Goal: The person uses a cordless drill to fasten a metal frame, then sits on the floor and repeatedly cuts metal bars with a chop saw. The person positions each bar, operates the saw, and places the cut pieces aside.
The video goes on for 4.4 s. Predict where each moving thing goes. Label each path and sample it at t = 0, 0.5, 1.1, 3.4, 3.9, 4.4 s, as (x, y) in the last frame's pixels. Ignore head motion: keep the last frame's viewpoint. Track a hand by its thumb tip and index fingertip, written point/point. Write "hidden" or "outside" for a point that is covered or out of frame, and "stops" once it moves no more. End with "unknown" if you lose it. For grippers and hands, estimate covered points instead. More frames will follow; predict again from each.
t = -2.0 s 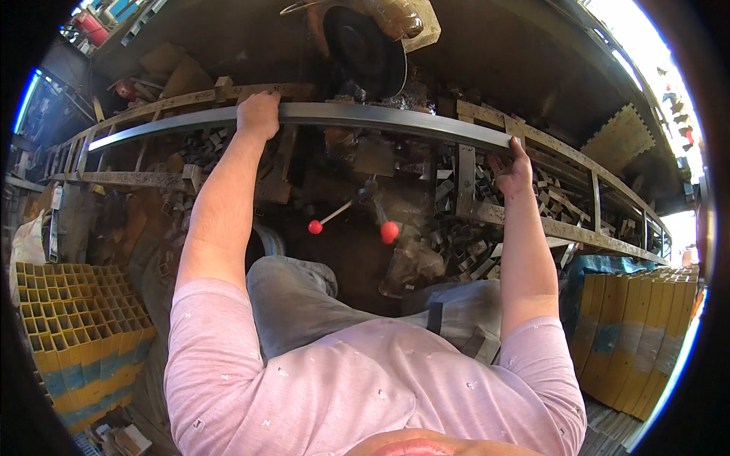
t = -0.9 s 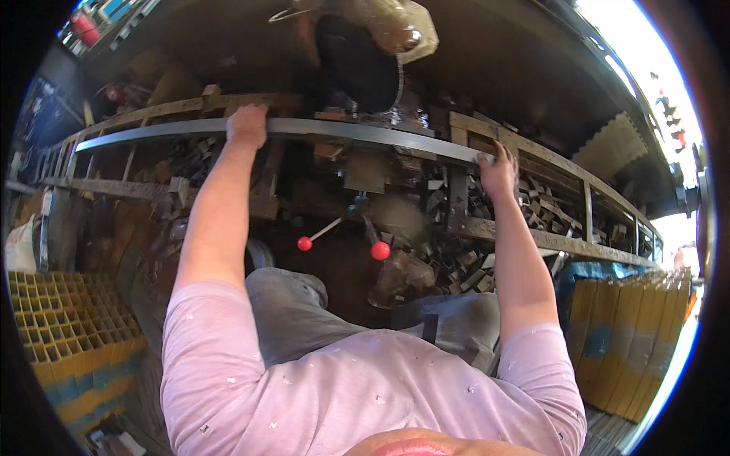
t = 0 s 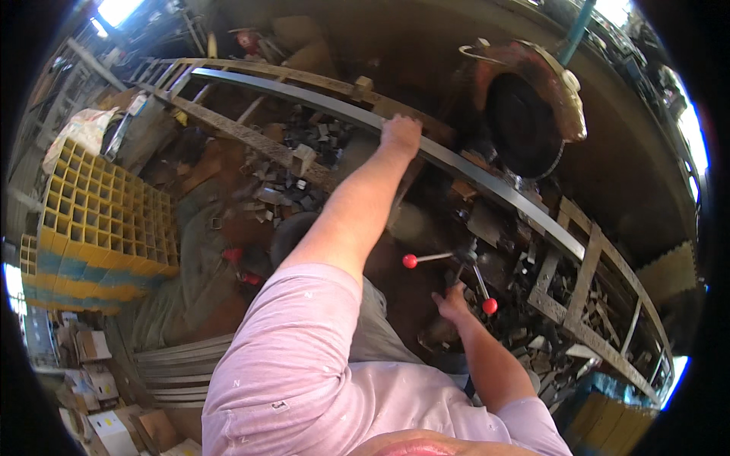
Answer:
long square metal bar: (390, 130) (419, 147) stops
chop saw head with blue lever: (530, 103) (530, 103) (530, 103) hidden (538, 135) (545, 140)
left hand: (411, 132)/(412, 128) (434, 229)/(419, 219) (434, 274)/(412, 250) (486, 339)/(490, 324) (476, 335)/(482, 321) (468, 329)/(474, 313)
right hand: (429, 290)/(451, 272) (497, 282)/(487, 302) (454, 288)/(468, 289) unknown

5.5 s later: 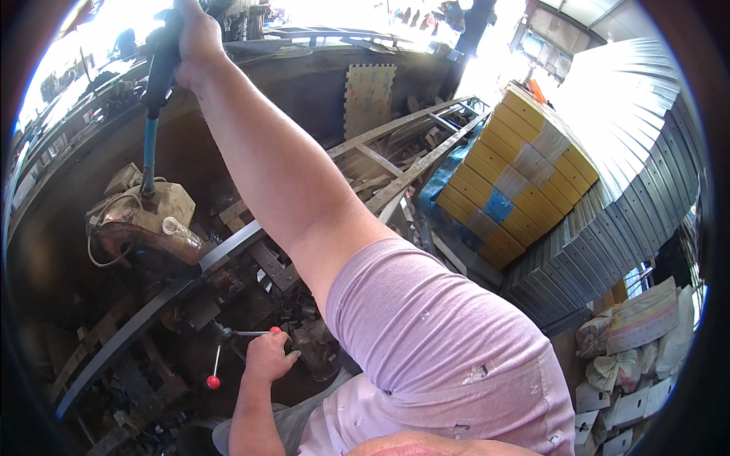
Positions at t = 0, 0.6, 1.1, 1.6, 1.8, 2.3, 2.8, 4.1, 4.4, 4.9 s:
chop saw head with blue lever: (148, 228) (150, 232) (156, 233) (158, 235) (156, 238) (156, 239) (154, 239) (141, 219) (136, 211) (123, 219)
left hand: (298, 355)/(286, 344) (298, 356)/(286, 345) (303, 354)/(289, 344) (303, 354)/(288, 346) (302, 354)/(289, 345) (302, 355)/(288, 346) (302, 355)/(288, 346) (303, 350)/(292, 342) (295, 345)/(285, 336) (271, 340)/(258, 335)
right hand: (179, 2)/(163, 18) (209, 13)/(191, 26) (248, 22)/(232, 29) (271, 12)/(232, 20) (270, 15)/(234, 20) (274, 15)/(236, 23) (279, 19)/(242, 28) outside/(112, 20) (82, 21)/(83, 42) (90, 94)/(102, 92)

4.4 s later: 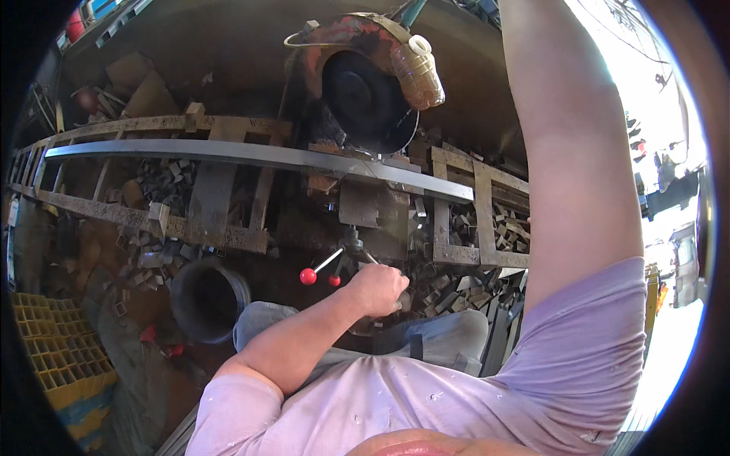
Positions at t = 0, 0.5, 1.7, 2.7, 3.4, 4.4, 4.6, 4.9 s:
short cut metal bar piece: (427, 182) (427, 182) (427, 182) (505, 329) (451, 346) (457, 358) (457, 358) hidden
vise handle with three red knobs: (352, 245) (347, 244) (336, 234) (327, 231) (352, 242) (368, 251) (360, 247) (359, 246)
chop saw head with blue lever: (374, 71) (358, 64) (374, 72) stops
left hand: (396, 305)/(394, 290) (388, 286)/(380, 270) (368, 258)/(361, 268) (358, 274)/(346, 271) (331, 326)/(331, 300) (370, 263)/(357, 260) (329, 258)/(309, 267) (296, 181)/(290, 191)

